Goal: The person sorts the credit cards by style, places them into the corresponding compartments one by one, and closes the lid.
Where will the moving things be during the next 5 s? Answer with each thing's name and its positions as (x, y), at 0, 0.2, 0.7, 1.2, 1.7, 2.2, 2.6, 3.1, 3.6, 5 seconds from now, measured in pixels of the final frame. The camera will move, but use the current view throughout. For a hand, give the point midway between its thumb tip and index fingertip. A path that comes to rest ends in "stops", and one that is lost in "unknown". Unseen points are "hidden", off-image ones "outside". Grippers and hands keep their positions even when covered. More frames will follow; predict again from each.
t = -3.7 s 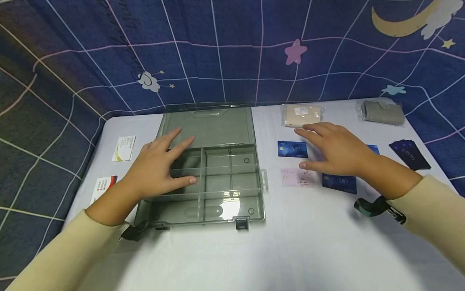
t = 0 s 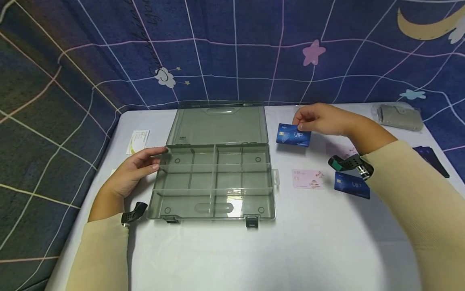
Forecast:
blue VIP card: (294, 135) (282, 130) (251, 126) (219, 132) (193, 144) (185, 159) (187, 163) stops
right hand: (292, 126) (280, 122) (249, 118) (217, 124) (192, 136) (184, 151) (183, 158) (185, 151) (212, 149) (323, 176)

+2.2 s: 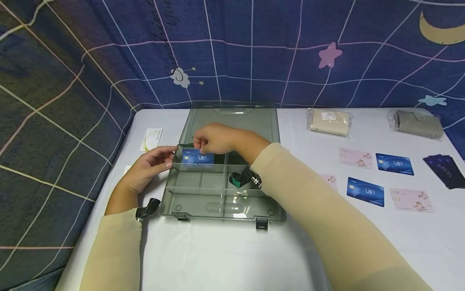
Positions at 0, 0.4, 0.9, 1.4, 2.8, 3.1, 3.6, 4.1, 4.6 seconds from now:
blue VIP card: (365, 192) (365, 192) (365, 192) (365, 192) (365, 192) (365, 192) (378, 190) stops
right hand: (197, 150) (195, 157) (198, 150) (225, 149) (336, 180) (359, 184) (359, 189) (358, 190) (361, 183)

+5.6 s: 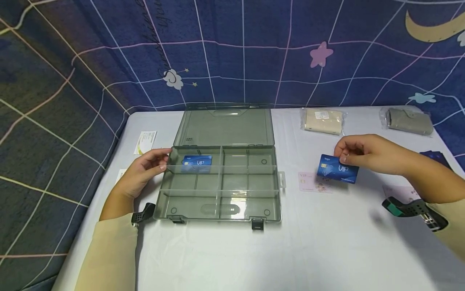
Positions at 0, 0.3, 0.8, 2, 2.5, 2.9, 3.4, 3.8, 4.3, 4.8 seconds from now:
blue VIP card: (338, 169) (318, 159) (282, 151) (203, 173) (195, 182) (192, 186) (193, 186) stops
right hand: (334, 158) (313, 149) (277, 141) (198, 162) (189, 172) (187, 179) (188, 181) (191, 178) (225, 169) (275, 162)

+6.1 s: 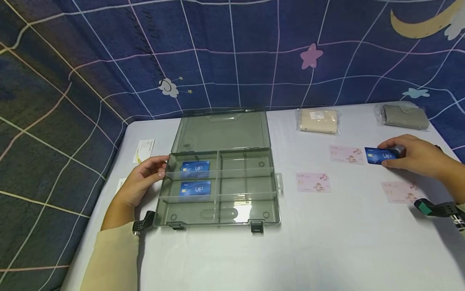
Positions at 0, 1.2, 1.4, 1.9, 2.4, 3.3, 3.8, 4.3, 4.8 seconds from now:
blue VIP card: (382, 157) (388, 158) (378, 157) (337, 164) (297, 171) (221, 192) (191, 205) (187, 215) (185, 217)
right hand: (376, 156) (385, 147) (374, 147) (331, 152) (291, 160) (217, 182) (186, 195) (181, 209) (180, 212)

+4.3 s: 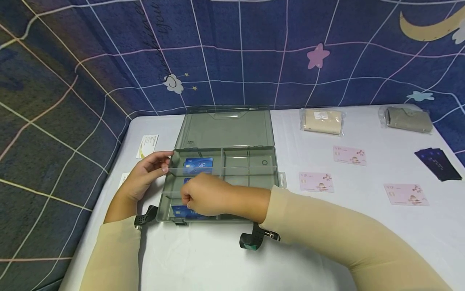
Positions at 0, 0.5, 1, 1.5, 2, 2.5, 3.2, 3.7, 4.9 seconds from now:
pink patterned card: (316, 182) (316, 182) (316, 182) (316, 182) (316, 182) (316, 182) (318, 179) (318, 180) (281, 148)
right hand: (185, 205) (183, 208) (183, 205) (205, 192) (252, 181) (302, 178) (316, 181) (320, 173) (284, 139)

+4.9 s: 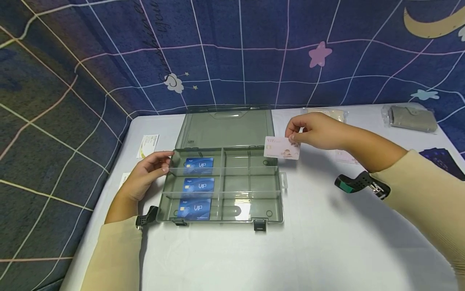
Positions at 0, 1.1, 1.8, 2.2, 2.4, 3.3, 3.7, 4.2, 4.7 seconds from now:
pink patterned card: (282, 148) (244, 165) stops
right hand: (285, 139) (246, 158) (249, 152) (268, 142) (284, 139) (348, 152) (347, 156) (350, 153) (352, 148)

